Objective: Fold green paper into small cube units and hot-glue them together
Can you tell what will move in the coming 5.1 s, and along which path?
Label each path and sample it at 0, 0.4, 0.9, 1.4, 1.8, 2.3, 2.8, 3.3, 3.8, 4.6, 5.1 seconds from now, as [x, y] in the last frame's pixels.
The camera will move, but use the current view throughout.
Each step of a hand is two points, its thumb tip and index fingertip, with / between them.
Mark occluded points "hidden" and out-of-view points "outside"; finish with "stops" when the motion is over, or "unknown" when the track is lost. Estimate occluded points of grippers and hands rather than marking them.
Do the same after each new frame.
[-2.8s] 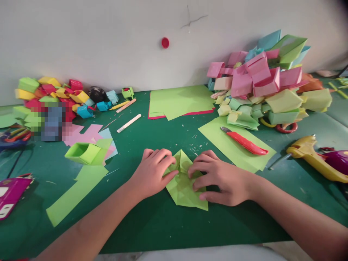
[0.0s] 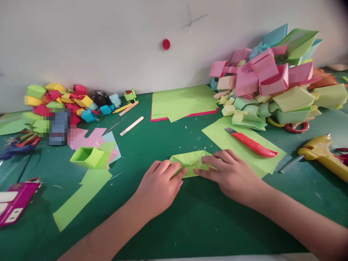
green paper origami cube unit: [191, 164] [191, 167] [188, 166] [193, 171] [191, 181] [192, 181] [199, 175] [201, 157] [200, 159] [199, 162] [202, 167]
left hand: [180, 180]/[185, 172] [167, 197]/[176, 176] [183, 165]/[179, 150] [184, 168]/[195, 163] [164, 190]/[184, 184] [157, 198]/[166, 177] [175, 149]/[175, 150] [188, 141]/[185, 129] [190, 148]/[191, 141] [193, 148]/[192, 147] [194, 153]/[196, 153]
right hand: [215, 171]/[197, 171] [235, 179]/[216, 170] [205, 168]/[198, 162] [200, 161]/[190, 160] [226, 173]/[198, 172] [225, 162]/[207, 155] [203, 164]/[196, 165] [211, 150]/[207, 146] [209, 150]/[205, 146] [205, 150]/[203, 147] [206, 153]/[201, 154]

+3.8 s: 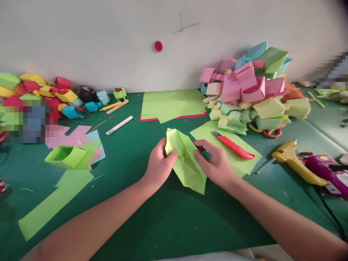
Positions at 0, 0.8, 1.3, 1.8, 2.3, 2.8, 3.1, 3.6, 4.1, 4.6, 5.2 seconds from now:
green paper origami cube unit: [186, 161] [185, 164] [187, 169] [189, 179] [195, 182] [195, 180] [193, 183] [192, 187] [186, 189] [184, 189] [184, 187]
left hand: [177, 150]/[178, 143] [180, 150]/[179, 149] [181, 155]/[182, 155] [184, 161]/[189, 163] [182, 162]/[180, 161] [182, 162]/[186, 162] [183, 165]/[187, 167] [183, 166]/[181, 164] [180, 164]/[180, 165] [178, 164]/[179, 168] [177, 161]/[185, 164]
right hand: [195, 152]/[192, 149] [190, 152]/[190, 149] [191, 155]/[187, 156] [185, 162]/[189, 159] [190, 160]/[202, 163] [192, 160]/[202, 161] [193, 163]/[200, 164] [191, 170]/[189, 167] [188, 165]/[194, 167] [192, 166]/[198, 170] [195, 165]/[194, 169]

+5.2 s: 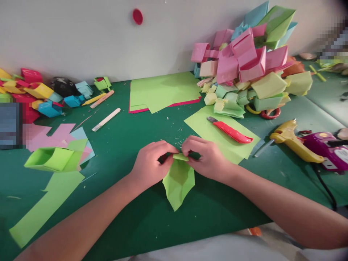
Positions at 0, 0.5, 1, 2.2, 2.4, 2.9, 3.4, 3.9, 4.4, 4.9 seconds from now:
green paper origami cube unit: [179, 179] [180, 179] [184, 179] [188, 180] [186, 181] [189, 176] [186, 166] [180, 151] [178, 146] [174, 147]
left hand: [170, 153]/[179, 156] [175, 156]/[178, 154] [176, 156]/[178, 155] [171, 156]/[174, 161] [170, 156]/[174, 161] [175, 153]/[170, 160] [174, 158]/[172, 150] [171, 159]/[168, 153] [180, 151]/[162, 159] [166, 141]/[162, 146]
right hand: [190, 156]/[189, 160] [191, 156]/[180, 160] [183, 155]/[184, 158] [183, 154]/[181, 160] [181, 153]/[181, 159] [185, 151]/[186, 157] [185, 149]/[185, 153] [186, 150]/[180, 144] [191, 146]/[194, 151] [187, 147]/[185, 148]

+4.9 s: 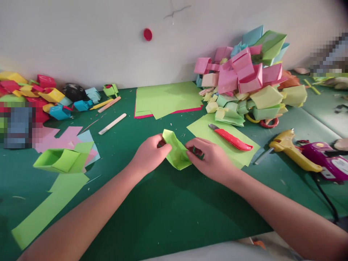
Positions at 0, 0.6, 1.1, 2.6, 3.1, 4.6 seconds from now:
green paper origami cube unit: [177, 152] [178, 147] [181, 152] [187, 162] [188, 157] [188, 154]
left hand: [170, 146]/[166, 150] [177, 144]/[175, 145] [177, 144]/[176, 149] [183, 156]/[185, 151] [185, 156]/[183, 146] [177, 148]/[171, 157]
right hand: [190, 153]/[188, 153] [193, 149]/[188, 147] [193, 149]/[184, 150] [188, 155]/[198, 158] [191, 152]/[199, 156] [192, 153]/[199, 153]

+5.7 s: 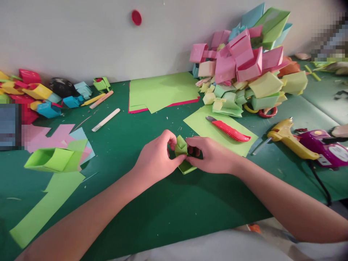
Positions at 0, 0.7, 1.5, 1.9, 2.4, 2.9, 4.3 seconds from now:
left hand: [181, 156]/[173, 148] [183, 156]/[180, 141] [178, 158]/[175, 160] [181, 155]/[183, 152] [177, 156]/[182, 157] [181, 156]/[183, 151] [176, 153]/[178, 154]
right hand: [189, 159]/[193, 157] [184, 155]/[187, 159] [189, 155]/[187, 153] [191, 152]/[190, 151] [196, 155]/[189, 155] [187, 155]/[185, 156] [176, 157]/[166, 147]

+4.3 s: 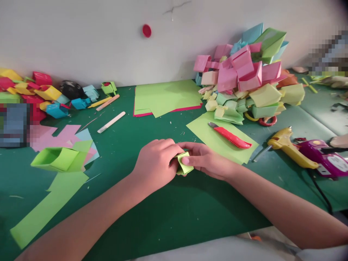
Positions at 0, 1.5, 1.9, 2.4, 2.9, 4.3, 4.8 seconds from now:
green paper origami cube unit: [185, 163] [188, 160] [188, 158] [191, 166] [191, 157] [75, 183] [51, 182]
left hand: [180, 156]/[182, 158] [180, 156]/[188, 143] [180, 150]/[178, 156] [183, 156]/[186, 156] [189, 167]/[190, 168] [71, 199]/[73, 198] [48, 198]/[51, 190]
right hand: [181, 161]/[170, 150] [190, 152]/[177, 153] [189, 147]/[174, 151] [192, 157]/[175, 154] [204, 159]/[176, 143] [190, 158]/[174, 148] [189, 156]/[175, 147]

